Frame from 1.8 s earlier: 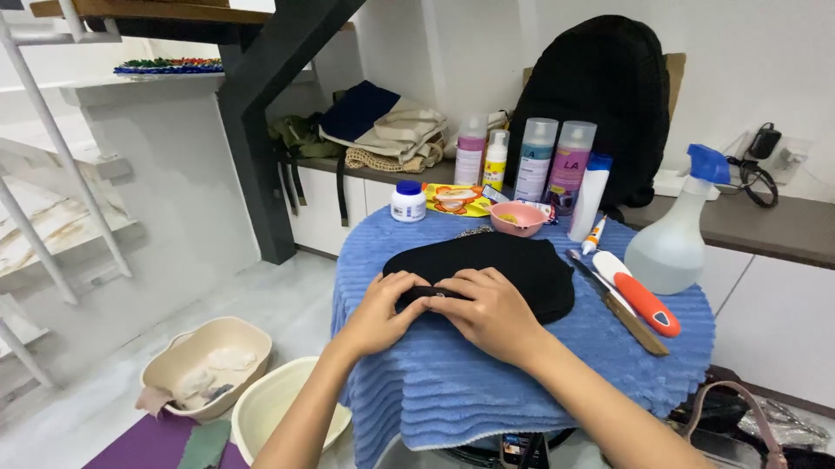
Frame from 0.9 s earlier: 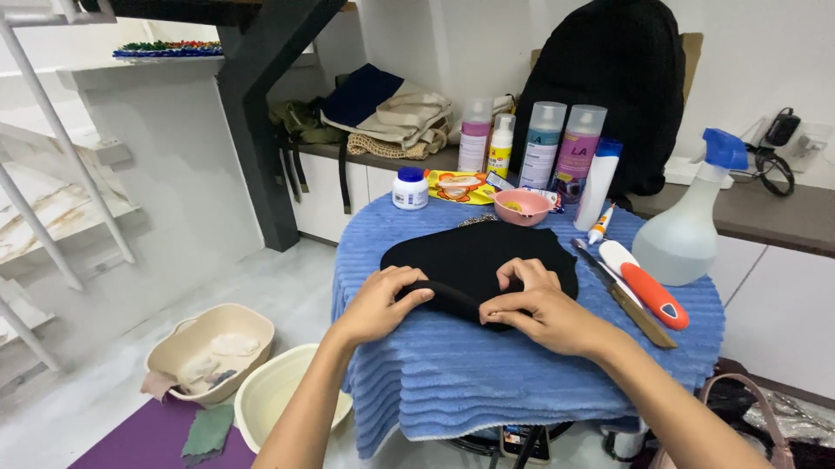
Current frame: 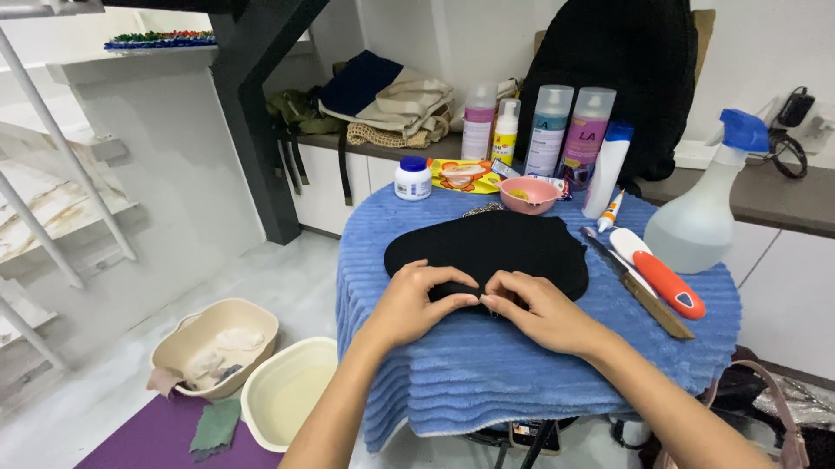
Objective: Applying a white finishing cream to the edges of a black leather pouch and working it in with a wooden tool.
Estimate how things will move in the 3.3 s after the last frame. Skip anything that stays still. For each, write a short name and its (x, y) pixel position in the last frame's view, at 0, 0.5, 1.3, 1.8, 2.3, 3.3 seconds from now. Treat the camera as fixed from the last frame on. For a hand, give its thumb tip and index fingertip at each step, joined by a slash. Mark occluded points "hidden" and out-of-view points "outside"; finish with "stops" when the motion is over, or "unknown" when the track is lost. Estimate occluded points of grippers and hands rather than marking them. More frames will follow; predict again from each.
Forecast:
black zippered pouch: (485, 257) (486, 257) (487, 255) (467, 260) (460, 265) (463, 265)
left hand: (477, 298)/(478, 285) (474, 302)/(477, 289) (469, 295)/(470, 285) (392, 297)/(398, 286) (521, 302)/(530, 281) (524, 315)/(528, 293)
right hand: (484, 296)/(484, 309) (493, 307)/(498, 306) (503, 298)/(515, 316) (575, 270)/(581, 286) (568, 284)/(571, 294) (590, 274)/(585, 274)

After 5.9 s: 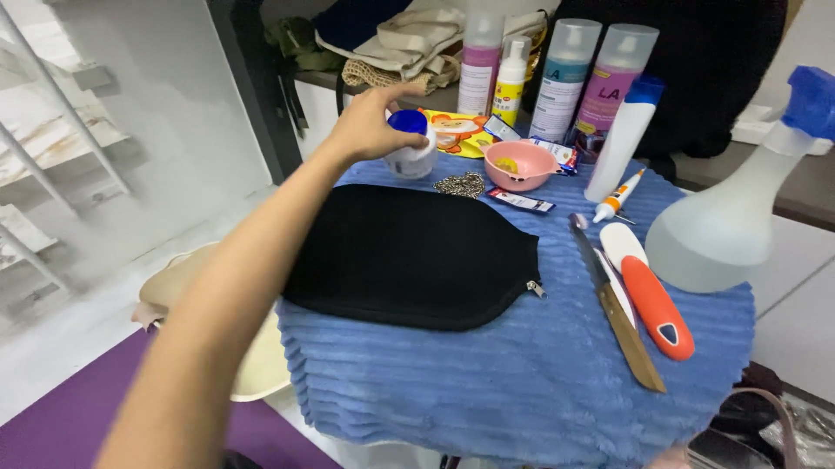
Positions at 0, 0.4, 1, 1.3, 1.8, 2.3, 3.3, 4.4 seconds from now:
white cream jar: (411, 154) (413, 266) (407, 258) (414, 249) (397, 256) (398, 253) (468, 208) (483, 181)
blue jar lid: (408, 124) (417, 227) (393, 229) (405, 216) (375, 227) (385, 217) (370, 137) (358, 165)
left hand: (423, 147)/(425, 99) (438, 250)/(449, 216) (416, 235)/(432, 208) (426, 214)/(410, 207) (408, 246)/(443, 196) (416, 225)/(411, 199) (397, 136)/(373, 120) (497, 220)/(504, 144)

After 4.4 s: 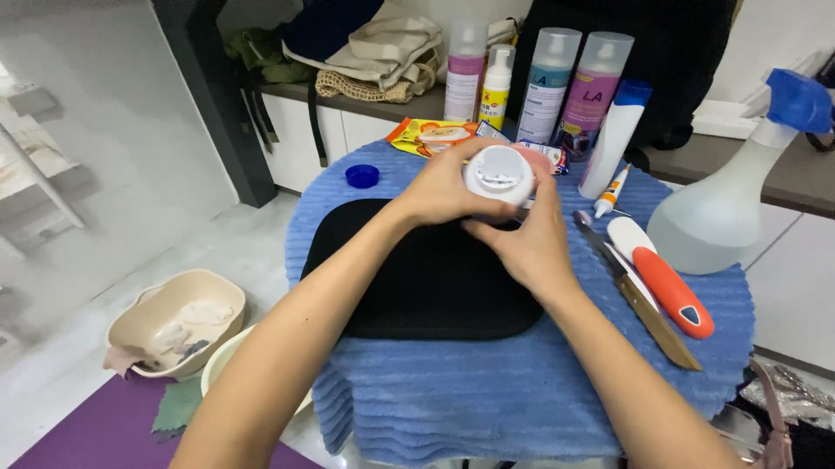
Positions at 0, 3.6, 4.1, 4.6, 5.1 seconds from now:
white cream jar: (498, 180) (416, 168) stops
left hand: (514, 216)/(510, 143) (436, 188)/(424, 180) (431, 193)/(422, 191) (394, 243)/(390, 244) (538, 289)/(544, 268)

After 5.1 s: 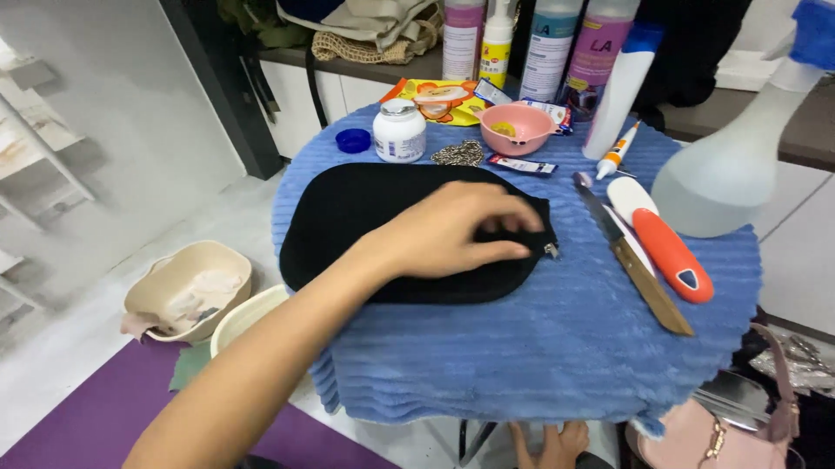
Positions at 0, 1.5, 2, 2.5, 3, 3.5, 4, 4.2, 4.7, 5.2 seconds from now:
left hand: (523, 257)/(531, 235) (573, 255)/(563, 259) (560, 256)/(563, 255) (560, 251)/(560, 255) (561, 253)/(560, 253) (563, 245)/(563, 247) (569, 250)/(562, 250) (568, 252)/(560, 252) (569, 256)/(561, 255) (562, 250)/(561, 251)
right hand: (512, 421)/(537, 432) (497, 420)/(516, 388) (499, 427)/(519, 441) (503, 429)/(523, 444) (503, 419)/(521, 435) (507, 417)/(524, 434) (506, 412)/(522, 431) (512, 422)/(527, 442) (513, 426)/(534, 443) (508, 419)/(530, 451)

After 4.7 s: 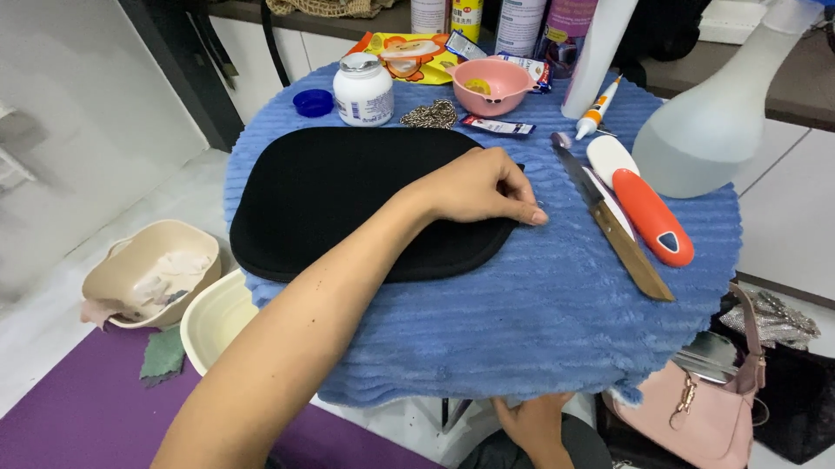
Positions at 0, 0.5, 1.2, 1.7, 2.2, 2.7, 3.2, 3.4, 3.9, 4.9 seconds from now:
right hand: (493, 394)/(514, 408) (488, 387)/(510, 416) (479, 380)/(498, 397) (485, 385)/(502, 393) (491, 386)/(505, 385) (475, 397)/(493, 362) (482, 388)/(497, 373) (476, 393)/(492, 402) (476, 399)/(494, 399) (482, 390)/(503, 355)

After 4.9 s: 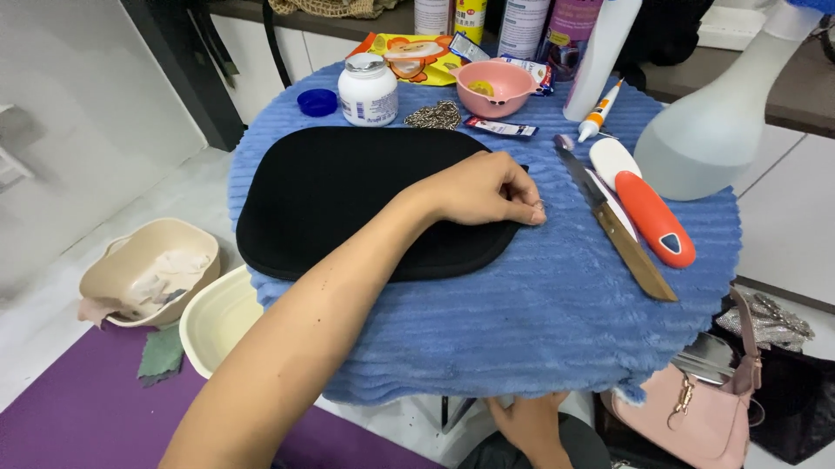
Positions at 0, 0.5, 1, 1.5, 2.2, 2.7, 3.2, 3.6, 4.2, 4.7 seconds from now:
right hand: (483, 390)/(504, 355) (481, 392)/(488, 376) (488, 386)/(501, 359) (482, 392)/(491, 375) (474, 397)/(488, 394) (466, 399)/(495, 419) (478, 390)/(504, 351) (458, 398)/(495, 420) (479, 398)/(512, 430) (482, 394)/(509, 419)

